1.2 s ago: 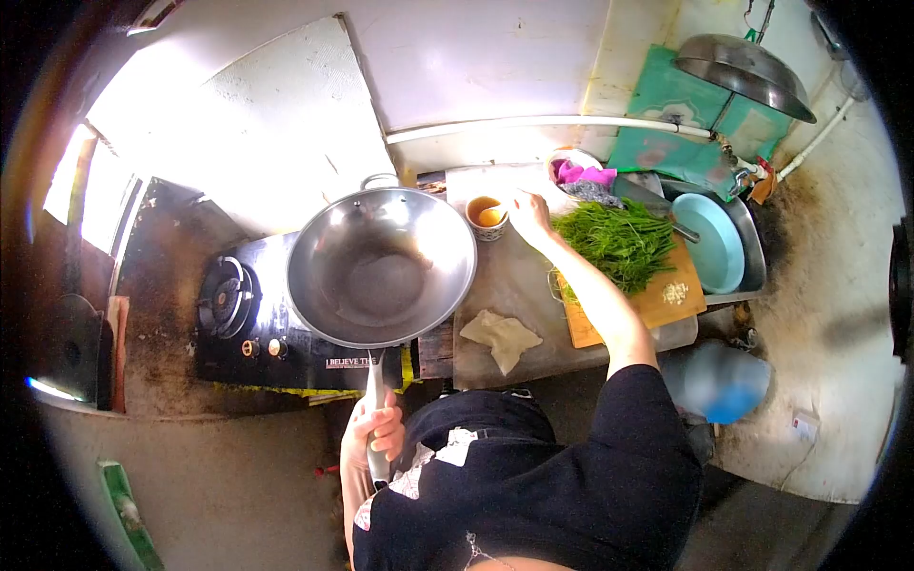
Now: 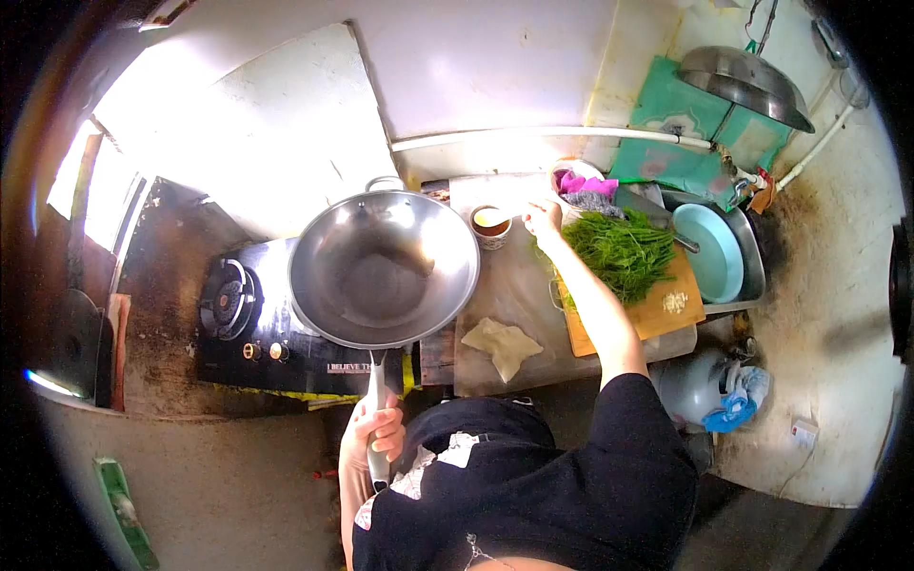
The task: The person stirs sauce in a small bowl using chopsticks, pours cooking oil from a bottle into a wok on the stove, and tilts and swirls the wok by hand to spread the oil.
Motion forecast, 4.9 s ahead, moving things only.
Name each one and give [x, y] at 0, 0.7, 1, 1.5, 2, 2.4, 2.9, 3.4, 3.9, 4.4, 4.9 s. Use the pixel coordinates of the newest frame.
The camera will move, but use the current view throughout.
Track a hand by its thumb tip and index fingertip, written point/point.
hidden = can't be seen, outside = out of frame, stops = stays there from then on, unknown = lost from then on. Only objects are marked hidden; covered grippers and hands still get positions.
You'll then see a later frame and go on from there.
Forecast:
steel wok with long handle: [383, 268] [375, 274] [364, 280] [367, 276] [339, 283] [317, 290] [226, 341] [205, 341] [247, 353] [218, 309] [246, 319]
small white spoon: [498, 216] [451, 225] [411, 253] [500, 207] [497, 225] stops
right hand: [524, 204]/[522, 203] [474, 210]/[475, 217] [425, 267]/[414, 259] [526, 202]/[524, 203] [507, 236]/[493, 223] [426, 368]/[420, 364] [251, 449]/[252, 443] [229, 440]/[236, 437] [256, 456]/[257, 450] [230, 410]/[236, 407] [240, 404]/[243, 399]

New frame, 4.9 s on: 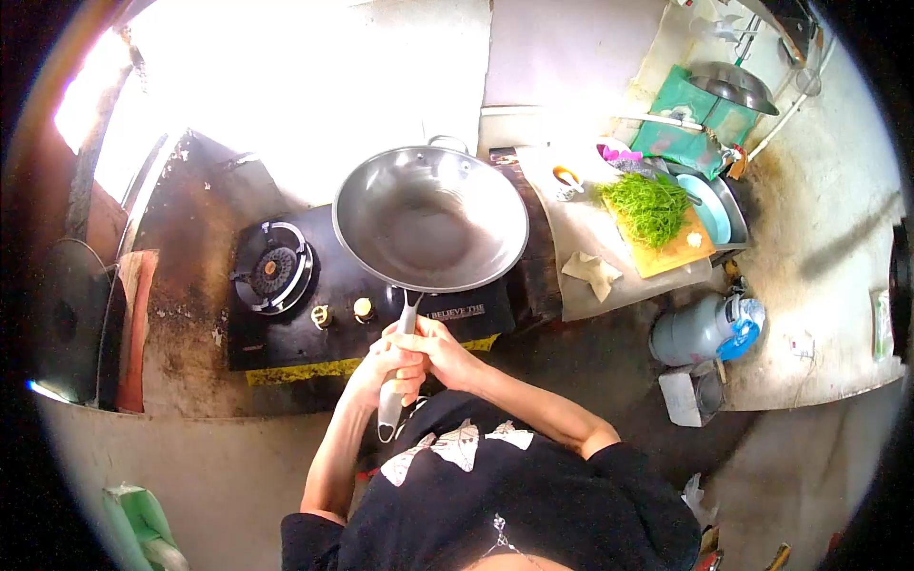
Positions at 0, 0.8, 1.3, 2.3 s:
steel wok with long handle: [430, 218] [394, 202] [408, 210] [405, 239]
right hand: [397, 334]/[391, 333] [382, 346]/[378, 334] [394, 336]/[394, 329] [385, 343]/[383, 343]

